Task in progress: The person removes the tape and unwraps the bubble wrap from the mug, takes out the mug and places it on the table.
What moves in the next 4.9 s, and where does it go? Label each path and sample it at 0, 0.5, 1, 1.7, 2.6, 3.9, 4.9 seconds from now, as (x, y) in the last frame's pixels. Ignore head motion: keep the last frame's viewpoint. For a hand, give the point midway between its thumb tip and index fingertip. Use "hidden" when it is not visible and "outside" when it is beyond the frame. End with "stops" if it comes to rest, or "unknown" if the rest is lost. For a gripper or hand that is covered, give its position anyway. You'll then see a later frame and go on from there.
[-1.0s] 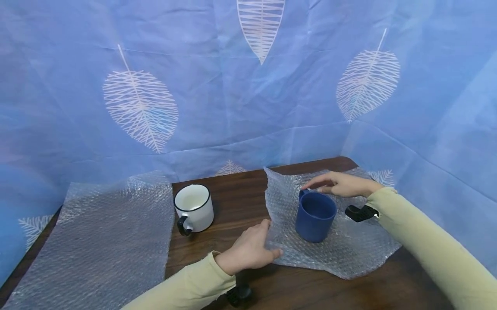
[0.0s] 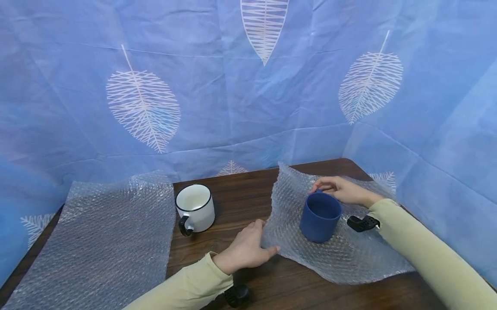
blue mug: (321, 217) (326, 213) (326, 205) (331, 199) (336, 184) (247, 184) (244, 200)
clear bubble wrap sheet: (341, 232) (344, 236) (344, 234) (340, 232) (331, 227) stops
left hand: (278, 237) (274, 232) (274, 238) (261, 241) (247, 238) (224, 247) (220, 248)
right hand: (321, 194) (334, 191) (348, 192) (356, 207) (358, 196) (266, 192) (262, 207)

